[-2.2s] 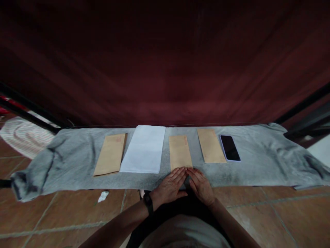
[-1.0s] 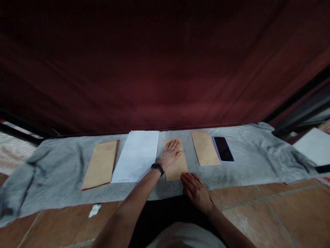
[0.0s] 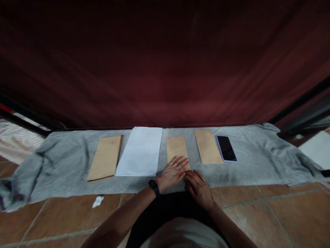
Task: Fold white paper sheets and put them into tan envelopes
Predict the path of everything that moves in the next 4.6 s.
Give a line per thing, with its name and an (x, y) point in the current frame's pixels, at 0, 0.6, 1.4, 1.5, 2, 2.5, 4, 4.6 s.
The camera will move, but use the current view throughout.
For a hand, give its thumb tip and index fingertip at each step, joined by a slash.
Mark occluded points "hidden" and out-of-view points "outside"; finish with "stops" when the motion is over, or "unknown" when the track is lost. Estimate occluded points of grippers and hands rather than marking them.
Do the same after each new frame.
tan envelope: (178, 154) (178, 154) (176, 155) (177, 155) (176, 151) (189, 146) (208, 145) (208, 145)
left hand: (185, 174)/(190, 164) (185, 192)/(186, 173) (180, 193)/(182, 176) (180, 193)/(182, 176) (172, 175)/(169, 163) (182, 173)/(181, 169) (180, 180)/(181, 177) (172, 179)/(177, 177)

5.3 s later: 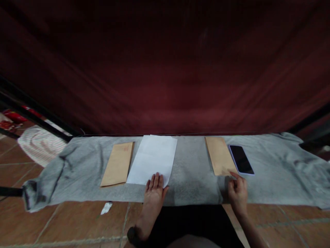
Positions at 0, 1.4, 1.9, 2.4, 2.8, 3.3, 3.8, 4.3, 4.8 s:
white paper sheet: (153, 160) (194, 172) (192, 169) (189, 165) stops
left hand: (164, 187)/(162, 177) (174, 160)/(178, 155) (167, 154)/(173, 149) (172, 163)/(174, 157) (172, 169)/(174, 159) (199, 168)/(197, 158) (183, 151)/(179, 144) (190, 163)/(189, 153) (194, 194)/(197, 180)
right hand: (231, 181)/(230, 174) (214, 176)/(213, 171) (211, 172)/(211, 166) unknown

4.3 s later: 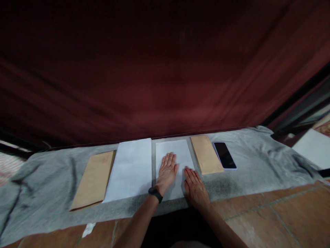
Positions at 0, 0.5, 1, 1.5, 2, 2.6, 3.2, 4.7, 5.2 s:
left hand: (177, 166)/(176, 156) (182, 199)/(184, 184) (184, 203)/(184, 188) (184, 203)/(185, 187) (184, 204)/(185, 187) (183, 204)/(181, 187) (172, 208)/(166, 189) (167, 206)/(171, 192) (160, 203)/(170, 192)
right hand: (187, 183)/(184, 171) (187, 184)/(184, 171) (172, 174)/(169, 165) (175, 153)/(175, 146) (174, 159)/(175, 149) (180, 186)/(179, 172) (192, 195)/(191, 180) (199, 200)/(194, 186) (199, 197)/(193, 187)

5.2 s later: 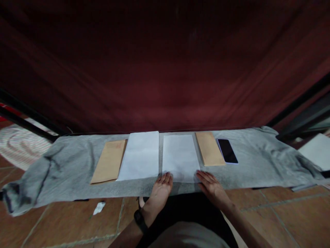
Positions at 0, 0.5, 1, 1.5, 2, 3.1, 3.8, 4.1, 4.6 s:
white paper sheet: (181, 157) (181, 169) (181, 163) (180, 156) (180, 156) (180, 155) (185, 148) (181, 161) (180, 164)
left hand: (165, 186)/(174, 178) (165, 194)/(169, 183) (165, 168)/(165, 171) (163, 161)/(164, 160) (163, 160)/(164, 164) (166, 159)/(164, 163) (167, 152)/(166, 155) (165, 163)/(164, 160) (161, 172)/(163, 165)
right hand: (201, 184)/(195, 175) (204, 186)/(199, 184) (199, 166)/(197, 165) (195, 161)/(197, 153) (197, 158)/(196, 163) (196, 162)/(196, 165) (203, 134)/(202, 133) (189, 163)/(188, 153) (200, 189)/(191, 180)

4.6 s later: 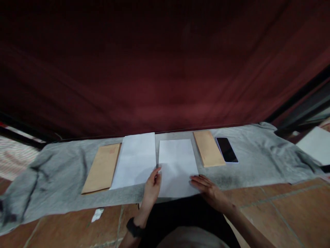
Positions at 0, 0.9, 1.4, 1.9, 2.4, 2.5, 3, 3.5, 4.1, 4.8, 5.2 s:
white paper sheet: (178, 167) (178, 161) (178, 159) (177, 157) stops
left hand: (158, 176)/(160, 169) (163, 180)/(165, 177) (161, 166)/(160, 171) (160, 163)/(160, 163) (161, 158)/(159, 159) (161, 158)/(159, 158) (161, 155)/(158, 157) (161, 155)/(158, 157) (162, 155)/(158, 156) (181, 161)/(181, 151) (180, 166)/(176, 154)
right hand: (200, 193)/(190, 184) (197, 173)/(195, 172) (195, 165)/(196, 157) (193, 160)/(195, 153) (192, 155)/(193, 150) (191, 154)/(193, 149) (190, 152)/(192, 149) (190, 151)/(192, 148) (176, 157)/(176, 148) (179, 161)/(177, 151) (179, 160)/(178, 151)

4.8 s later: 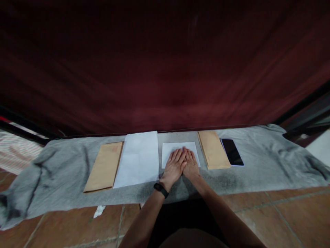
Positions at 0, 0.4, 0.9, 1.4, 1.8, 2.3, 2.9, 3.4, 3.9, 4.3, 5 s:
left hand: (184, 162)/(184, 152) (183, 167)/(180, 155) (183, 168)/(180, 156) (182, 168)/(179, 155) (179, 166)/(178, 155) (184, 154)/(181, 146) (175, 154)/(170, 146) stops
right hand: (182, 161)/(180, 151) (182, 160)/(182, 151) (188, 159)/(189, 151) (179, 154)/(178, 147) (183, 154)/(184, 146) (185, 155)/(184, 146) (184, 154)/(184, 145) (185, 154)/(188, 146) (177, 153)/(178, 146) (179, 153)/(180, 146) (187, 157)/(190, 148)

